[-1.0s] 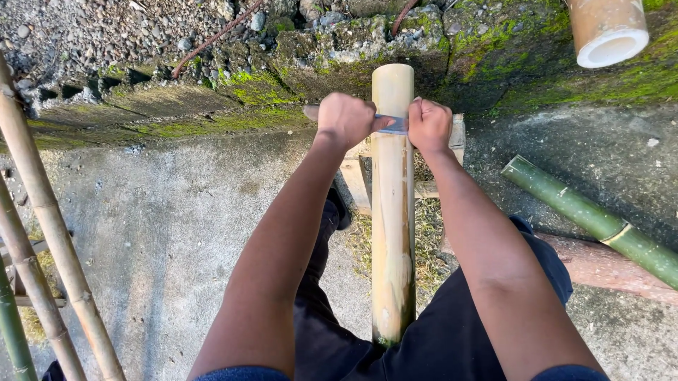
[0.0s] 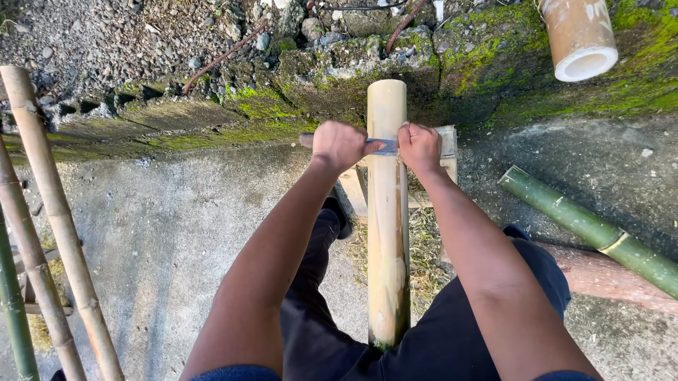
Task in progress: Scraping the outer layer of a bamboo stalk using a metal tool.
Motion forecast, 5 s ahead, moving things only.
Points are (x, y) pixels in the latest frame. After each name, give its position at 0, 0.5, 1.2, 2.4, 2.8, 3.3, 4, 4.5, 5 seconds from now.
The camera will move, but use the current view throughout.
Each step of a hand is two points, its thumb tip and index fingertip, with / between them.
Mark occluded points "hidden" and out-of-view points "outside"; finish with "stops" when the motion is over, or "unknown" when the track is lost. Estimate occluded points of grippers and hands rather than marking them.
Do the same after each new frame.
left hand: (383, 148)/(352, 149) (382, 151)/(353, 153) (386, 139)/(357, 136) (385, 138)/(354, 139) (381, 154)/(352, 154) (383, 140)/(354, 142) (383, 141)/(356, 142) (380, 146)/(351, 146) (382, 136)/(354, 139)

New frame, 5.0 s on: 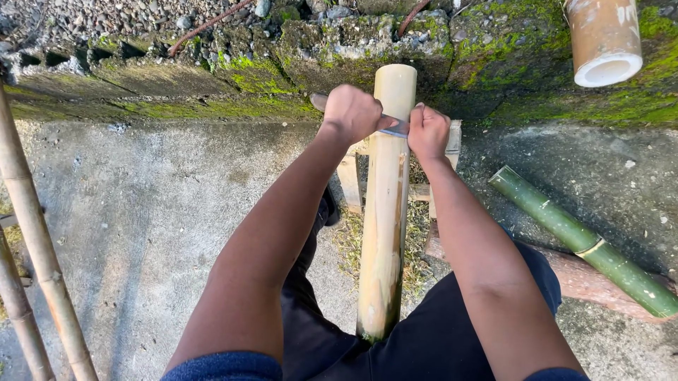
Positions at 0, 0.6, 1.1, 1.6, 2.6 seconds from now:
metal knife with wooden handle: (381, 123) (379, 122) (375, 122) (376, 137) (375, 151)
left hand: (394, 125)/(362, 124) (391, 124)/(358, 126) (389, 124)/(356, 127) (390, 137)/(360, 136) (388, 153)/(359, 154)
right hand: (417, 103)/(415, 120) (417, 99)/(416, 115) (414, 95)/(416, 109) (414, 110)/(415, 127) (410, 128)/(410, 141)

